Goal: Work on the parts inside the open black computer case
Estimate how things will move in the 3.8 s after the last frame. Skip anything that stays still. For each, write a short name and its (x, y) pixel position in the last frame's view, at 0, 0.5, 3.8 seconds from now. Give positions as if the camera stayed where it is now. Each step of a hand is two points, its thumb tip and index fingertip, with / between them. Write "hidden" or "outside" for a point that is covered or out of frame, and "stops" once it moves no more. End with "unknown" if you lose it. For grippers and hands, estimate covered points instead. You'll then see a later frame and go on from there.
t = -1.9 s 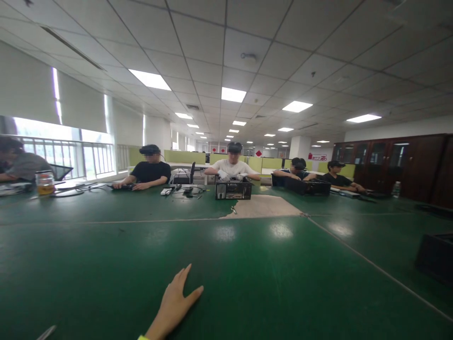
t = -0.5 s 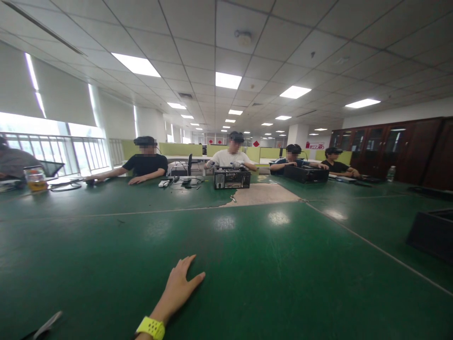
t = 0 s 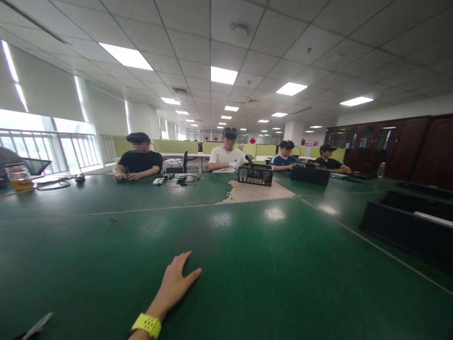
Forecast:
left hand: (198, 269)/(189, 254) (182, 244)/(176, 238) (247, 222)/(244, 222)

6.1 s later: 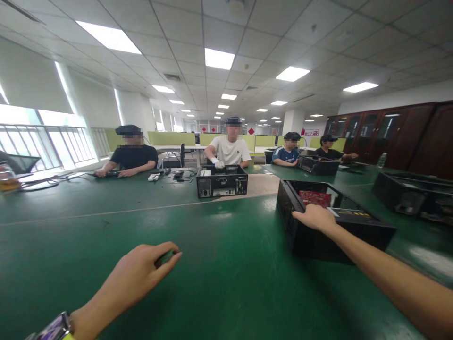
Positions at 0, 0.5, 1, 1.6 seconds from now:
black computer case with red card and yellow-labelled power supply: (330, 221) (255, 278) (249, 331) outside
green RAM stick: (165, 258) (226, 267) (210, 307) (245, 328)
left hand: (182, 257)/(180, 258) (231, 268)/(233, 273) (203, 313)/(203, 321) (235, 314)/(231, 329)
right hand: (295, 213)/(307, 217) outside/(288, 337) unknown

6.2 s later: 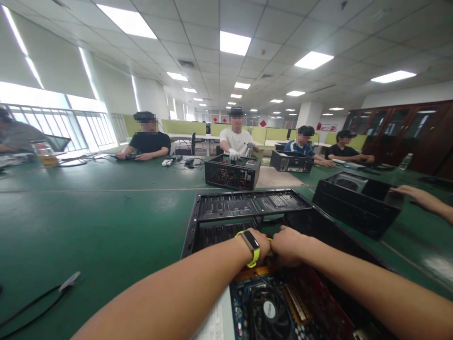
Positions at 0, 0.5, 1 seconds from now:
right hand: (278, 260)/(277, 254) (268, 274)/(264, 255) (271, 262)/(267, 250)

